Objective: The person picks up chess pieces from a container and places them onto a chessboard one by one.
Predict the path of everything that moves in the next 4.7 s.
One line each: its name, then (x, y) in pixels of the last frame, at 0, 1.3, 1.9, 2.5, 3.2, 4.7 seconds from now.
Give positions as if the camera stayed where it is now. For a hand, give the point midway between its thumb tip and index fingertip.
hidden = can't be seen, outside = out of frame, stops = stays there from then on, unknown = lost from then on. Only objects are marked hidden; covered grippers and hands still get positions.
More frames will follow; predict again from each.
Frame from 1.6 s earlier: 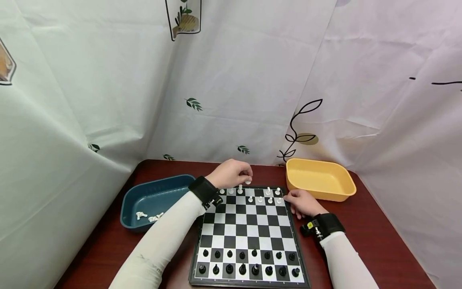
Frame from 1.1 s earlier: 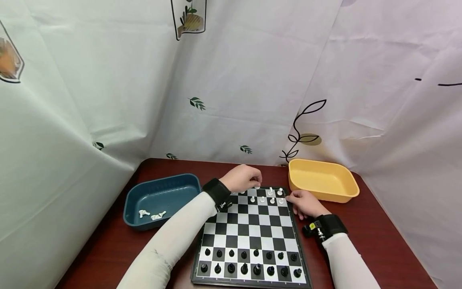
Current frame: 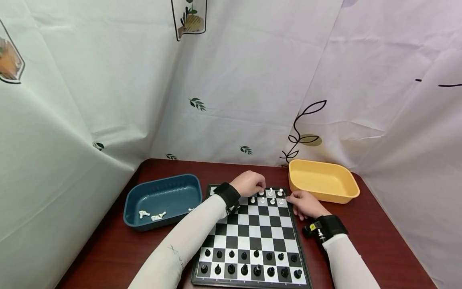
left hand: (266, 191) (257, 180) (214, 174) (193, 184) (171, 201) (161, 217)

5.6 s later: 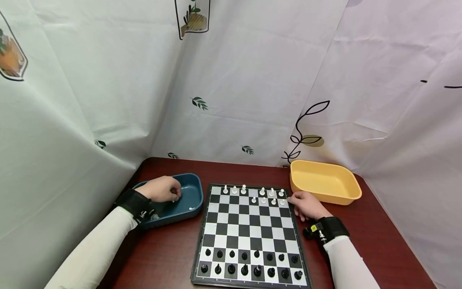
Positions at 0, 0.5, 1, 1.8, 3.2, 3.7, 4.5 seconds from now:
white chess pawn: (177, 197) (197, 183) (218, 181) (238, 186) (245, 198) stops
left hand: (177, 200) (200, 182) (222, 179) (241, 184) (248, 198) (248, 200) (243, 191)

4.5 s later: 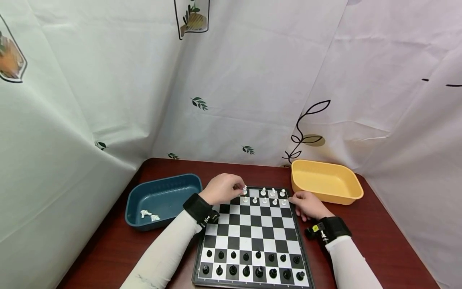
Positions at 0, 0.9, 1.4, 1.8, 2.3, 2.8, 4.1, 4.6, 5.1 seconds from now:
tall white chess piece: hidden hidden hidden hidden hidden hidden (166, 212) (169, 208) (172, 202)
left hand: (244, 191) (212, 175) (186, 185) (171, 201) (162, 213) (154, 217) (160, 215) (164, 213) (168, 207)

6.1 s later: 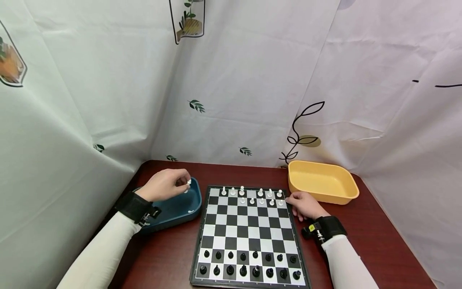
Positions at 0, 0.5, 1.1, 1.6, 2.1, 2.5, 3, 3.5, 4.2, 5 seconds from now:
tall white chess piece: (188, 183) (207, 176) (232, 180) (249, 182) (252, 188) stops
left hand: (188, 186) (209, 180) (234, 183) (250, 185) (255, 189) (254, 190) (255, 191) (255, 190) (244, 178) (201, 175)

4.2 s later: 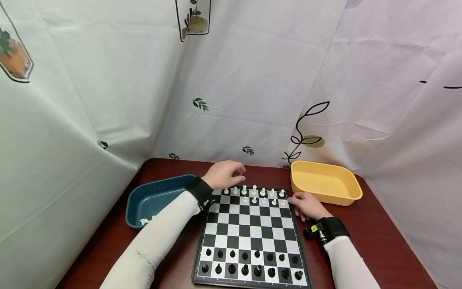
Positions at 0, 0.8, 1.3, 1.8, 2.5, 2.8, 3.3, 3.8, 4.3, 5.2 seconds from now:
white chess rook: hidden hidden hidden hidden hidden hidden hidden hidden (164, 207) (201, 180)
left hand: (247, 177) (204, 174) (184, 188) (168, 208) (158, 216) (156, 221) (152, 222) (156, 212) (166, 205) (202, 179)

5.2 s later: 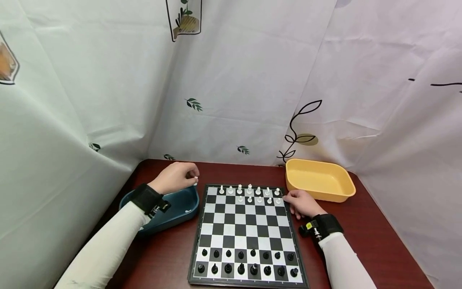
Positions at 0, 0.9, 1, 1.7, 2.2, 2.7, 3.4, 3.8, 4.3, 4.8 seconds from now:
white chess rook: (196, 181) (213, 187) stops
left hand: (197, 180) (214, 188) (214, 189) (214, 190) (213, 185) (191, 185) (164, 202) (149, 212) (141, 216) (142, 224)

